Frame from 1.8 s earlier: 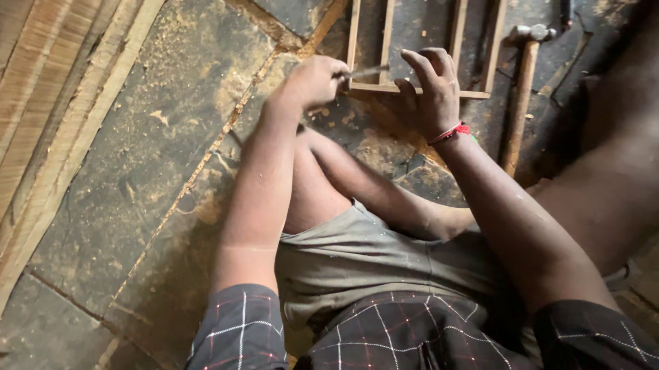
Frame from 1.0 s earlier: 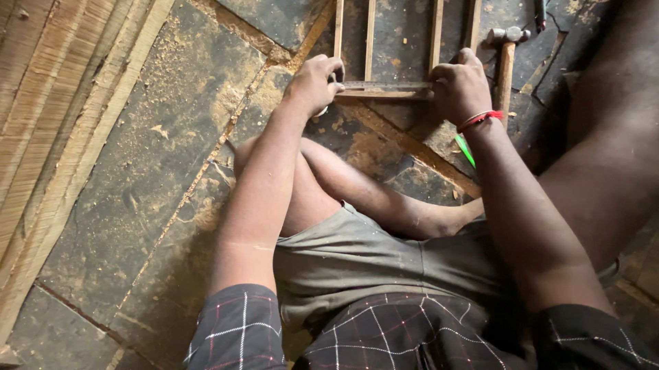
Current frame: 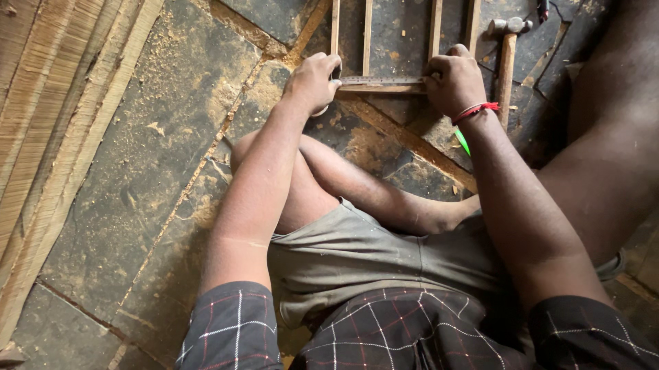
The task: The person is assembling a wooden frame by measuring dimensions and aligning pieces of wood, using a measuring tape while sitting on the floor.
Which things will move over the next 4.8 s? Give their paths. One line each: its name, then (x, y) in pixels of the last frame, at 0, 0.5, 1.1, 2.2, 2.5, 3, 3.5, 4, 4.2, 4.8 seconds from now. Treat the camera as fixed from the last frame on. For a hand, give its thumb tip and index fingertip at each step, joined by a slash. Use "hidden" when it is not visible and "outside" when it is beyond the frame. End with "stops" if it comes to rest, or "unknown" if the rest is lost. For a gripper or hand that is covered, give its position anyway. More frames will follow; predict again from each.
measuring tape: (335, 78) (334, 78) (334, 78) (343, 61) (334, 69) (345, 80) (341, 84) (344, 81) (344, 83) (348, 84)
left hand: (339, 86)/(336, 67) (339, 86)/(336, 67) (339, 85)/(337, 67) (347, 57)/(341, 61) (350, 73)/(331, 75) (359, 84)/(343, 83) (357, 85)/(341, 90) (359, 85)/(340, 92) (359, 86)/(342, 91) (361, 86)/(347, 86)
right hand: (431, 77)/(428, 72) (433, 73)/(429, 70) (435, 73)/(430, 69) (401, 80)/(414, 48) (384, 94)/(390, 89) (380, 101)/(380, 96) (380, 97)/(380, 79) (380, 99)/(381, 67) (380, 107)/(380, 68) (375, 110)/(383, 71)

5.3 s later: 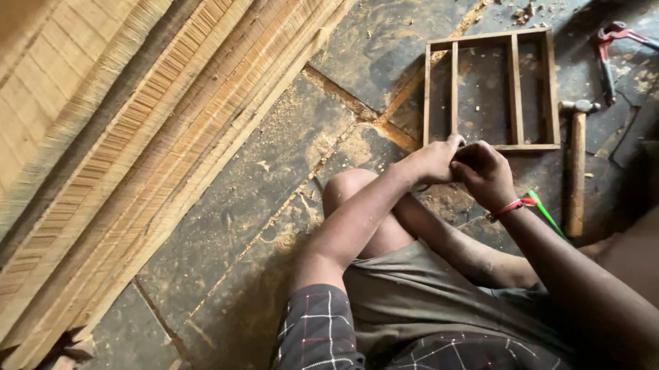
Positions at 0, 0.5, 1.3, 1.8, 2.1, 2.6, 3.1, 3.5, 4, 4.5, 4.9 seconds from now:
measuring tape: (455, 154) (402, 158) (394, 147) (392, 147) (394, 147) (393, 146) (395, 143) (390, 143) (393, 145) (381, 124) (396, 61)
left hand: (457, 170)/(458, 145) (410, 158)/(412, 156) (394, 151)/(393, 147) (392, 152)/(392, 147) (393, 154)/(391, 148) (397, 153)/(395, 147) (395, 150)/(392, 142) (389, 151)/(387, 145) (392, 152)/(391, 146) (383, 123)/(382, 122) (392, 59)/(392, 61)
right hand: (453, 168)/(456, 159) (476, 153)/(474, 144) (448, 144)/(445, 140) (448, 145)/(445, 144) (449, 145)/(445, 144) (454, 144)/(451, 139) (453, 148)/(451, 135) (446, 150)/(446, 136) (436, 150)/(443, 148) (434, 146)/(446, 114) (435, 143)/(443, 119)

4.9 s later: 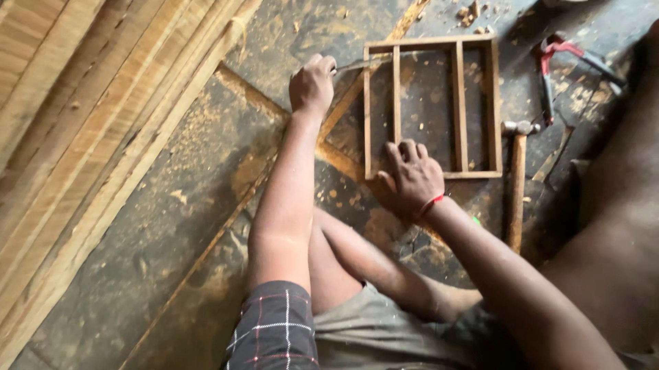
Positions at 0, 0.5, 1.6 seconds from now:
measuring tape: (335, 70) (340, 65) (396, 123)
left hand: (329, 67)/(330, 70) (329, 59)/(334, 65) (401, 125)/(401, 119)
right hand: (380, 176)/(389, 145) (380, 178)/(390, 147) (402, 173)/(407, 151)

